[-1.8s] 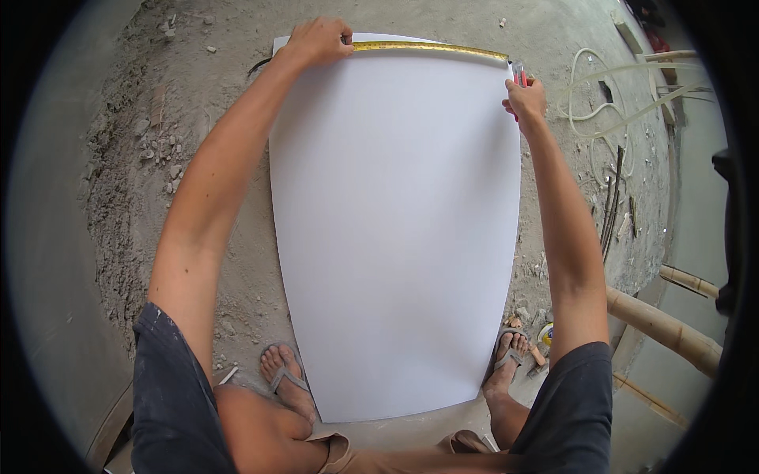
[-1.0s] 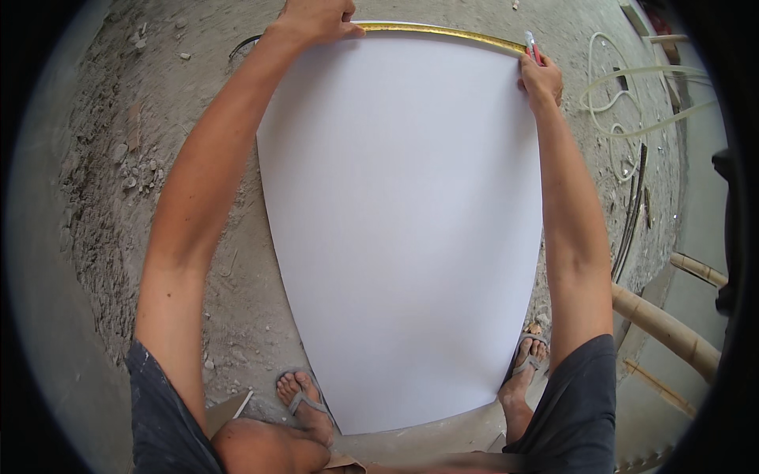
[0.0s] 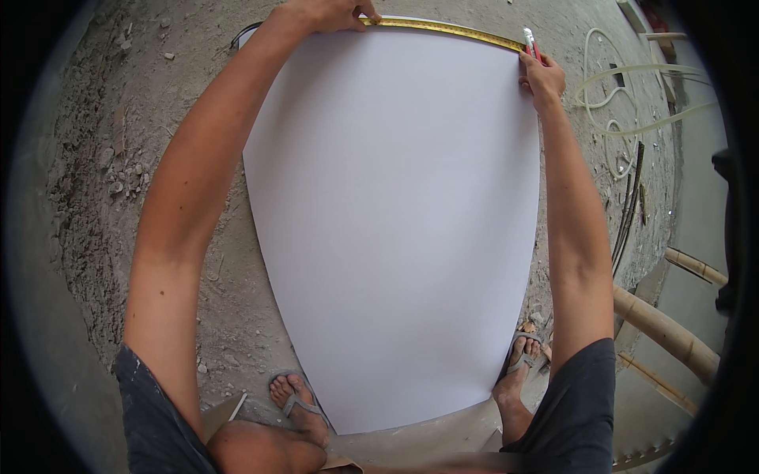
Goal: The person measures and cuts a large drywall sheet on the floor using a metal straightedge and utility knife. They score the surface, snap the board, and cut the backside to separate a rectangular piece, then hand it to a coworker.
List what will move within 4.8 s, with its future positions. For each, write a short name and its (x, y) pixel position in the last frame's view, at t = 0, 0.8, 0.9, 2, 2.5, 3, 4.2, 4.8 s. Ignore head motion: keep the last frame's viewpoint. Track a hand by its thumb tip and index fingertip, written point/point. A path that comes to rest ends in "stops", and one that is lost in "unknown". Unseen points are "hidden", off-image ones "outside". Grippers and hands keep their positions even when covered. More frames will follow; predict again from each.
tape measure: (382, 23) (370, 25) (371, 25) (372, 21) (373, 21) (373, 21) (379, 22) (327, 39)
red utility knife: (533, 47) (455, 29) (459, 29) (451, 24) (449, 23) (449, 24) (439, 16) (433, 22)
left hand: (358, 28)/(369, 23) (359, 30)/(381, 26) (359, 28)/(381, 24) (365, 22)/(383, 24) (362, 22)/(383, 23) (363, 22)/(383, 23) (369, 21)/(387, 23) (369, 44)/(393, 43)
right hand: (521, 53)/(530, 54) (456, 34)/(460, 29) (459, 33)/(464, 28) (456, 27)/(458, 21) (453, 28)/(454, 20) (454, 29)/(455, 23) (441, 17)/(465, 16) (448, 31)/(444, 32)

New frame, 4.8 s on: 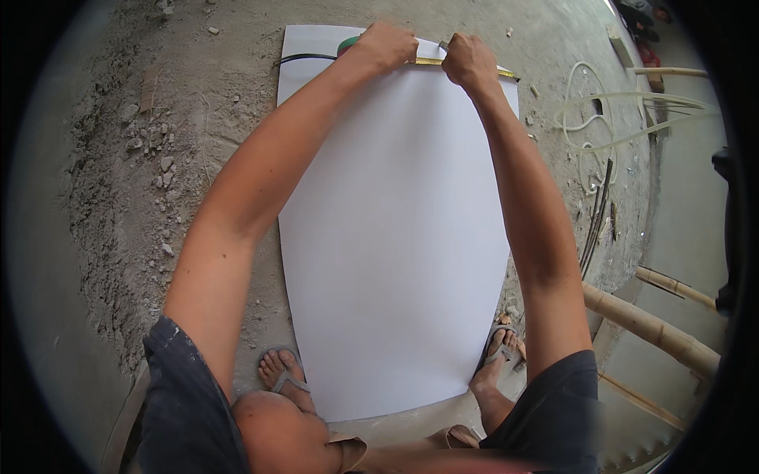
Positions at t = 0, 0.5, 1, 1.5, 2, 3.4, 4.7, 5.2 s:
tape measure: (353, 46) (361, 75) (417, 110) (515, 339) (508, 446) (426, 391) hidden (223, 457)
red utility knife: (445, 46) (561, 91) (586, 426) (514, 383) (539, 381) (438, 392) (400, 363) (395, 375)
long metal straightedge: hidden hidden hidden hidden hidden (208, 446) (208, 446) (193, 433)
left hand: (389, 57)/(408, 59) (397, 76)/(409, 76) (405, 108)/(403, 83) (520, 277)/(516, 221) (485, 411)/(526, 400) (414, 398)/(429, 388) (185, 418)/(175, 423) (197, 400)/(194, 407)
right hand: (456, 55)/(452, 56) (563, 111)/(560, 90) (582, 435)/(586, 424) (508, 385)/(515, 372) (532, 388)/(524, 383) (425, 388)/(425, 382) (393, 368)/(389, 355) (389, 380)/(386, 367)

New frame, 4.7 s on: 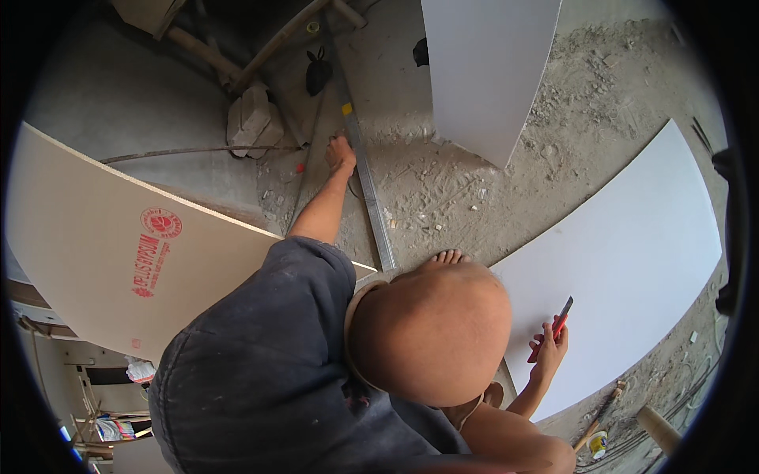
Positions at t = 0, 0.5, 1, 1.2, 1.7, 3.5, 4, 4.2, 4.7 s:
red utility knife: (554, 328) (549, 327) (568, 309) (557, 335) (532, 387) hidden hidden hidden hidden
long metal straightedge: (362, 166) (361, 149) (419, 147) (446, 190) (441, 174) hidden hidden hidden hidden
left hand: (353, 149)/(341, 138) (378, 163)/(360, 164) (435, 145)/(423, 157) (477, 207)/(462, 218) (428, 150)/(445, 168) unknown
right hand: (549, 323)/(554, 316) (545, 323)/(548, 317) (548, 303)/(548, 310) (495, 301)/(517, 298) (515, 403)/(534, 396) unknown

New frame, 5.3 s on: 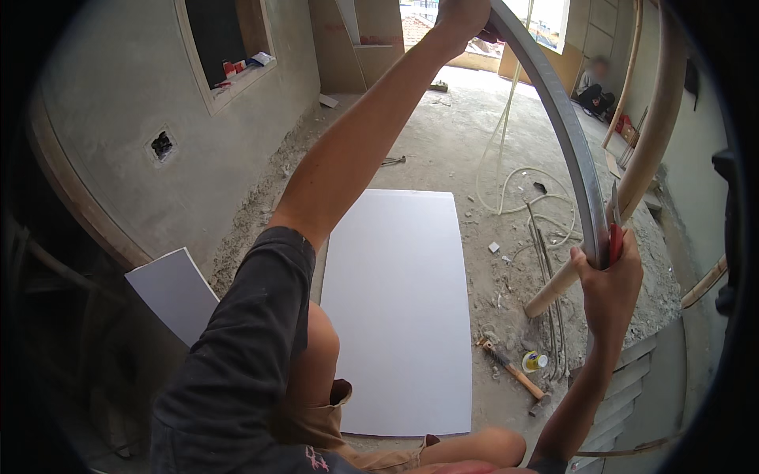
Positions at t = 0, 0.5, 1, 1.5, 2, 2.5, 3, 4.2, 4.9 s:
red utility knife: (615, 235) (560, 347) (493, 438) (403, 452) (399, 442) (399, 440) (396, 441) (408, 467) (394, 471)
long metal straightedge: (534, 65) (475, 92) (483, 241) (409, 295) (398, 306) (398, 311) (400, 332) (414, 310) (412, 330)
left hand: outside/(485, 2) (486, 93)/(486, 114) (479, 244)/(477, 255) (414, 314)/(411, 320) (347, 274)/(325, 262) (350, 275)/(327, 267) (360, 269)/(346, 244) (419, 251)/(404, 241) (422, 252)/(405, 243)
right hand: (577, 253)/(603, 251) (527, 344)/(549, 350) (466, 427)/(486, 438) (391, 445)/(403, 452) (386, 435)/(402, 442) (387, 434)/(403, 439) (389, 436)/(401, 443) (401, 465)/(410, 466) (390, 469)/(409, 463)

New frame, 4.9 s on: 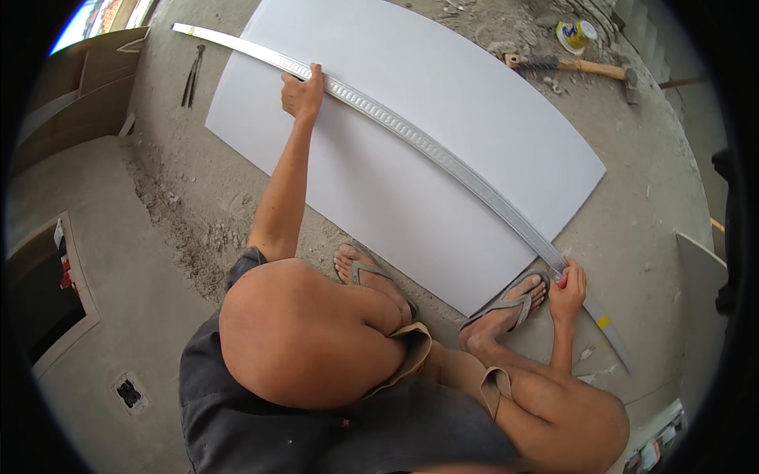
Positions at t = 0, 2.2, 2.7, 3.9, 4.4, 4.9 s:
long metal straightedge: (415, 137) (460, 182) (457, 175) (464, 181) (467, 183) (470, 186)
left hand: (316, 66)/(294, 82) (297, 64)/(289, 82) (300, 62)/(291, 79) (291, 63)/(275, 75) (291, 63)/(274, 70) (291, 70)/(280, 73)

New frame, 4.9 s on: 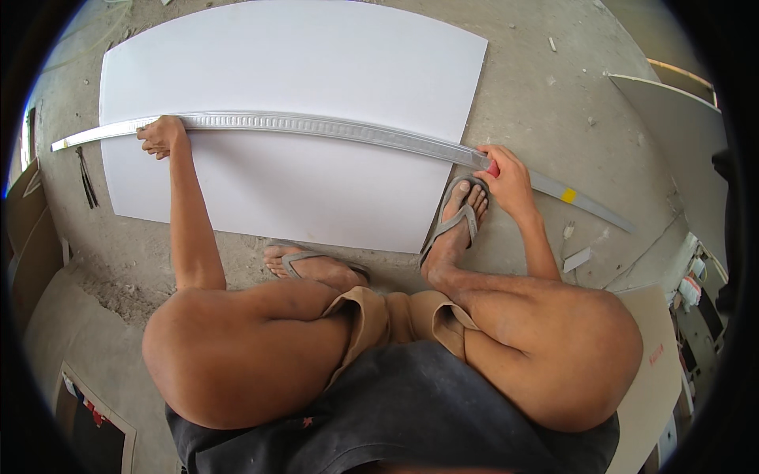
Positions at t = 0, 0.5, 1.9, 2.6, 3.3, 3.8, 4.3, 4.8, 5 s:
red utility knife: (492, 167) (491, 168) (496, 164) (519, 158) (494, 155) (468, 164) (466, 164) (469, 166) (479, 163)
long metal straightedge: (350, 130) (348, 131) (271, 120) (324, 120) (332, 126) (345, 131) (351, 138) (349, 136) (330, 140)
right hand: (479, 174)/(483, 151) (483, 173)/(483, 155) (483, 173)/(487, 149) (511, 144)/(507, 135) (481, 166)/(491, 136) (470, 174)/(477, 149) (472, 176)/(473, 146) (470, 176)/(472, 147) (464, 178)/(475, 141)

